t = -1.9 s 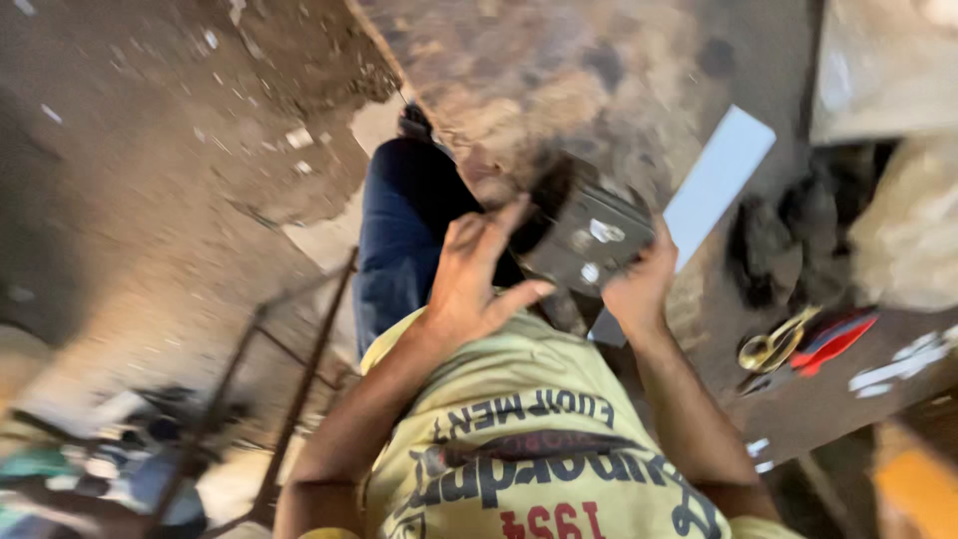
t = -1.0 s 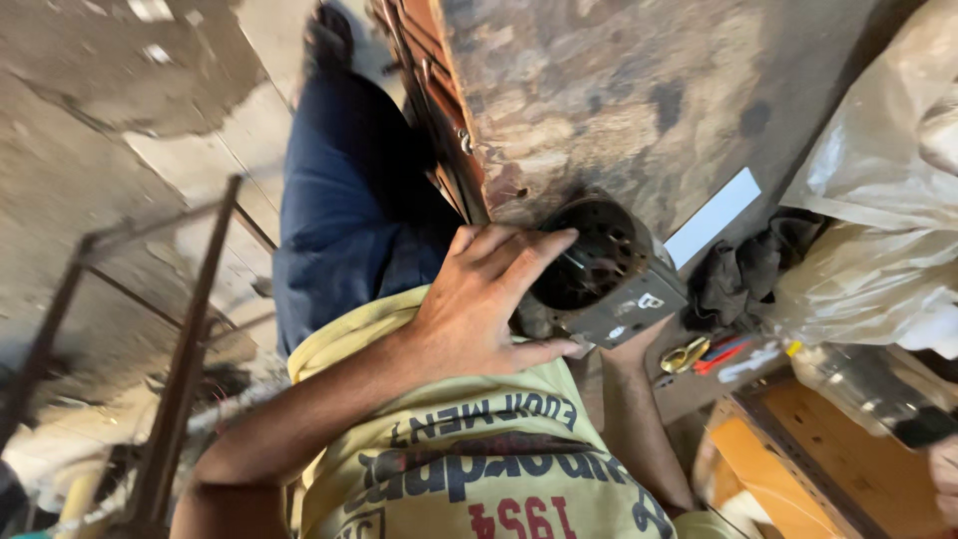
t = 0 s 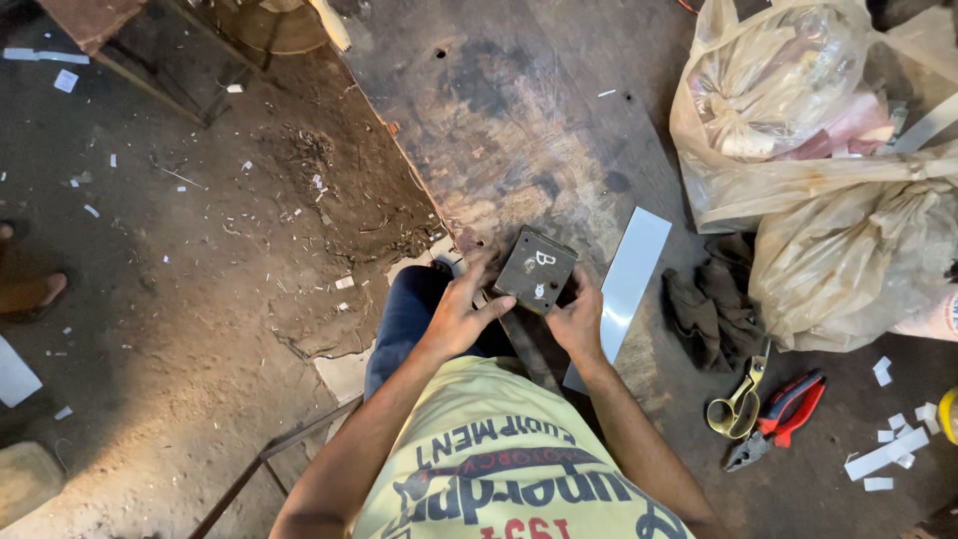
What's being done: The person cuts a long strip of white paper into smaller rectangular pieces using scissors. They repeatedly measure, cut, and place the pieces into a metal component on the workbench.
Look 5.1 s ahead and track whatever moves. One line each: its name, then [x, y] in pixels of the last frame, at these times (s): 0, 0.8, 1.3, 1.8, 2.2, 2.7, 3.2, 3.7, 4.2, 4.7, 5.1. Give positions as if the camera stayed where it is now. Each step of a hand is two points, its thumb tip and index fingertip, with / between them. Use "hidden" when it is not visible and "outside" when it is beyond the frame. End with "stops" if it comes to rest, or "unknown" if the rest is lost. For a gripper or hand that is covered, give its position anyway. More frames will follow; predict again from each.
dark metal motor stator marked B: [534, 269] [520, 233] [502, 93] [525, 138] stops
long glossy white paper strip: [620, 295] [620, 295] [620, 295] [620, 295] [620, 295] [620, 295] [620, 295] [620, 295] [620, 295] [620, 295] [642, 247]
small white paper rectangle: hidden [584, 310] [547, 250] [553, 304] [552, 332] [573, 360] hidden hidden hidden hidden [534, 347]
left hand: [513, 300]/[495, 247] [523, 244]/[502, 185] [503, 90]/[480, 38] [548, 310]/[548, 291] [543, 332]/[541, 318] [561, 347]/[560, 313] [565, 372]/[571, 357] [575, 364]/[575, 351] [575, 370]/[572, 363] [572, 361]/[571, 347] [529, 345]/[534, 331]
right hand: [532, 287]/[550, 264] [597, 329]/[603, 310] [556, 265]/[559, 258] [557, 318]/[560, 298] [573, 344]/[565, 319] [580, 372]/[587, 365] [577, 363]/[579, 358] [584, 358]/[584, 355] [577, 359]/[582, 355] [590, 365]/[598, 342] [577, 345]/[570, 333]

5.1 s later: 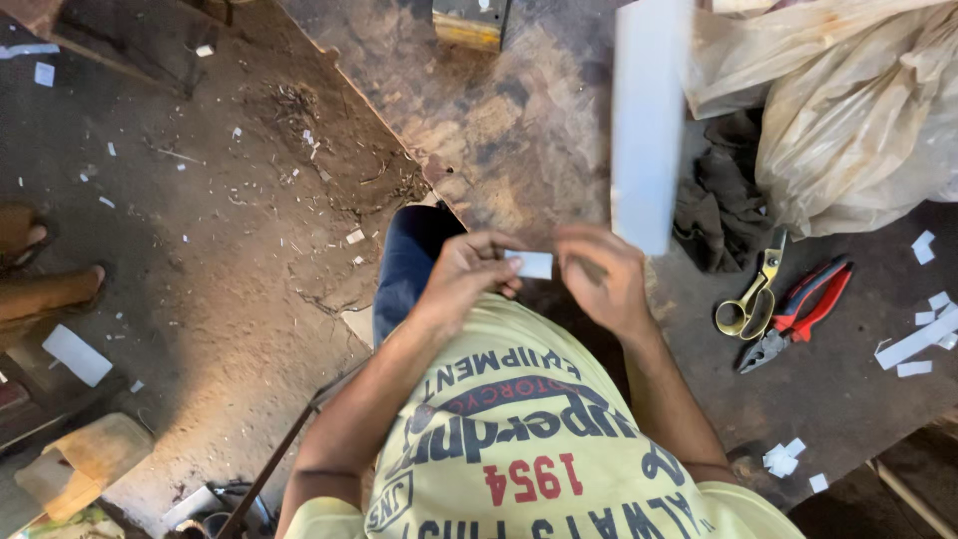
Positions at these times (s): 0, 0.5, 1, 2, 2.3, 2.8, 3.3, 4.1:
long glossy white paper strip: [648, 127] [753, 184] [710, 210] [513, 171] [532, 156] [594, 161] [604, 162] [587, 168]
small white paper rectangle: [528, 265] [466, 267] [529, 279] [503, 279] [499, 276] [560, 257] [593, 240] [590, 236]
brass-handled scissors: [760, 286] [760, 286] [760, 286] [760, 286] [760, 286] [732, 301] [648, 336] [606, 293]
left hand: [522, 264]/[527, 247] [453, 268]/[453, 259] [514, 277]/[519, 263] [485, 278]/[483, 263] [484, 275]/[484, 263] [542, 253]/[542, 243] [570, 242]/[571, 223] [571, 242]/[572, 225]
right hand: [573, 254]/[563, 242] [684, 185]/[724, 158] [690, 204]/[716, 177] [520, 201]/[502, 159] [601, 256]/[597, 233] [714, 318]/[724, 314] [677, 407]/[616, 390] [625, 375]/[587, 335]

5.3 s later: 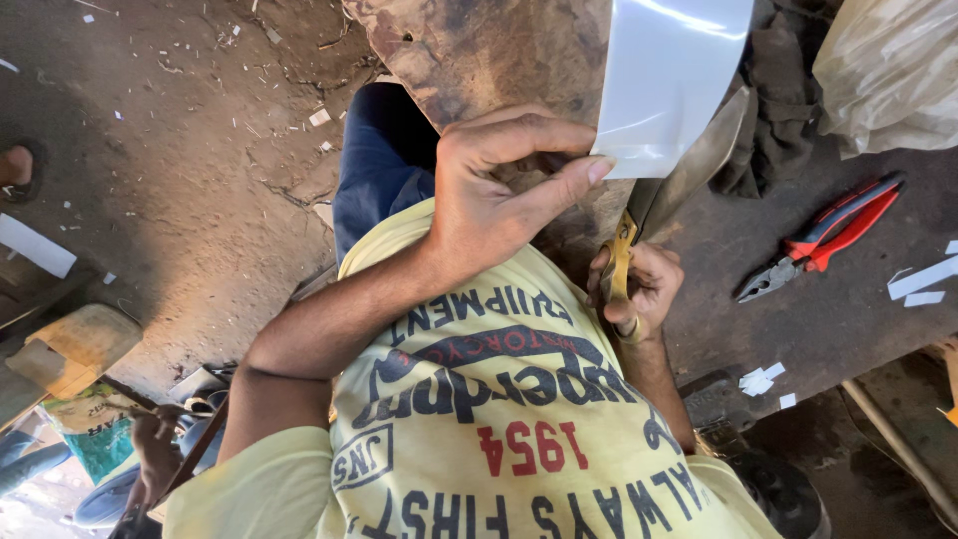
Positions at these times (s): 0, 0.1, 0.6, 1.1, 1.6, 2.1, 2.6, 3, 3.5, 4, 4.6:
long glossy white paper strip: [671, 72] [670, 74] [664, 79] [673, 34] outside outside outside outside outside outside outside
small white paper rectangle: [629, 160] [628, 160] [623, 162] [530, 145] hidden hidden hidden [621, 99] [632, 102] [622, 120] [620, 122]
brass-handled scissors: [632, 225] [630, 226] [627, 224] [631, 203] [623, 195] [628, 191] [653, 178] [654, 190] [671, 190] [677, 184] [675, 178]
left hand: [596, 166]/[599, 144] [596, 165]/[599, 143] [592, 167]/[595, 146] [520, 135]/[533, 108] [598, 135]/[640, 64] [607, 116]/[629, 77] [673, 97]/[654, 59] [717, 65]/[705, 4] [729, 68]/[721, 34] [715, 91]/[700, 62] [720, 101]/[709, 57]
right hand: [616, 316]/[598, 263] [600, 310]/[599, 263] [575, 273]/[599, 264] [583, 266]/[600, 263] [579, 262]/[593, 262] [584, 259]/[597, 260] [589, 238]/[605, 247] [590, 236]/[606, 245] [617, 255]/[613, 242] [613, 248]/[618, 236] [607, 226]/[618, 241]

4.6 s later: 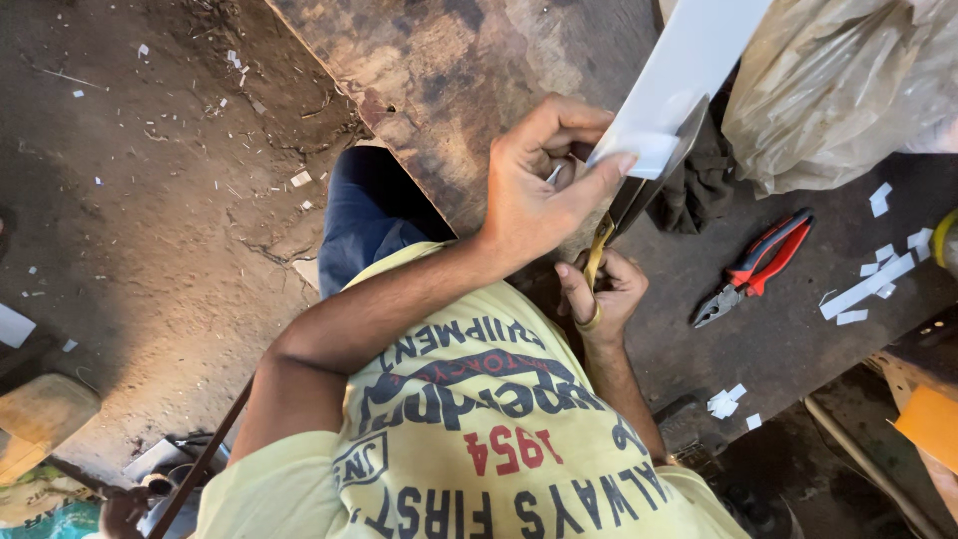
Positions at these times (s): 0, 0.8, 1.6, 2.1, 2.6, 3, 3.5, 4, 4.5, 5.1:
long glossy white paper strip: [686, 60] [644, 59] [695, 87] [689, 104] [646, 147] [672, 107] [644, 111] [647, 115] [631, 116] [632, 123]
small white paper rectangle: [555, 175] hidden hidden hidden hidden hidden [526, 204] [521, 214] hidden hidden
brass-handled scissors: [614, 220] [591, 249] [593, 274] [592, 280] [655, 209] [589, 273] [593, 271] [592, 264] stops
left hand: [627, 156]/[613, 125] [578, 173]/[541, 193] [591, 208]/[586, 158] [581, 236]/[577, 191] [566, 271]/[577, 206] [581, 215]/[552, 215] [596, 192]/[580, 106] [590, 200]/[578, 118] [578, 200]/[564, 125] [578, 205]/[566, 132]
right hand: [563, 265]/[575, 278] [546, 293]/[564, 299] [565, 314]/[569, 295] [551, 309]/[569, 301] [566, 292]/[573, 283] [551, 312]/[570, 318] [551, 308]/[564, 312] [556, 316]/[565, 301] [556, 311]/[562, 292] [544, 298]/[563, 302]

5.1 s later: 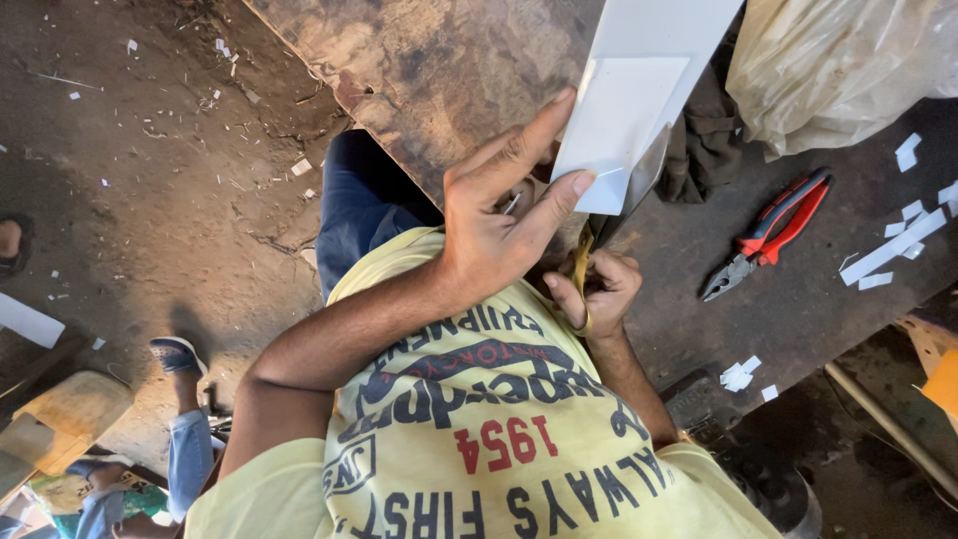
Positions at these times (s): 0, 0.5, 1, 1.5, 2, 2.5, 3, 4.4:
long glossy white paper strip: [641, 82] [658, 94] [660, 98] [664, 102] [645, 111] [621, 98] [596, 112] [604, 141]
small white paper rectangle: hidden hidden hidden hidden hidden [488, 144] [514, 170] hidden
brass-handled scissors: [593, 232] [599, 247] [599, 252] [600, 258] [597, 257] [591, 229] [585, 242] [590, 255]
left hand: [581, 177]/[565, 96] [591, 200]/[579, 124] [591, 208]/[583, 134] [592, 213]/[584, 138] [585, 219]/[560, 159] [566, 144]/[540, 143] [582, 147]/[550, 29] [581, 187]/[557, 80]
right hand: [548, 275]/[568, 277] [574, 286]/[577, 267] [574, 280]/[581, 262] [572, 263]/[584, 241] [577, 255]/[585, 252] [560, 279]/[576, 281] [557, 279]/[567, 278] [562, 262]/[574, 258]

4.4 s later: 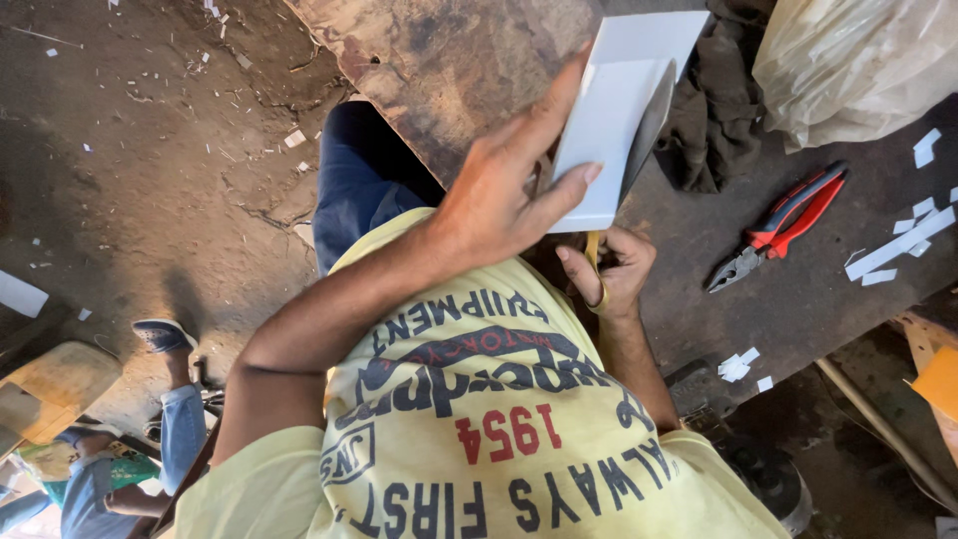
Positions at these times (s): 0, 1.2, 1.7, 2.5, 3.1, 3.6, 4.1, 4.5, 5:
long glossy white paper strip: [617, 123] [600, 157] [599, 161] [485, 102] [322, 141] [143, 225] [153, 284] [189, 234] [162, 205]
brass-handled scissors: [593, 243] [642, 151] [643, 153] [663, 140] [652, 118] stops
thin white paper sliver: hidden hidden hidden [599, 147] [615, 97] [297, 167] [297, 117] [297, 101] [297, 101]
left hand: [590, 171]/[571, 55] [592, 159]/[572, 79] [594, 162]/[576, 81] [484, 95]/[455, 8] [313, 133]/[265, 61] [125, 220]/[101, 193] [141, 283]/[119, 267] [210, 232]/[188, 219] [118, 253]/[124, 225]
right hand: [564, 248]/[576, 245] [568, 257]/[571, 237] [563, 243]/[570, 235] [637, 187]/[654, 187] [547, 166]/[565, 104] [382, 193]/[367, 155] [416, 36]/outside [204, 297]/[133, 191] [286, 271]/[271, 249]

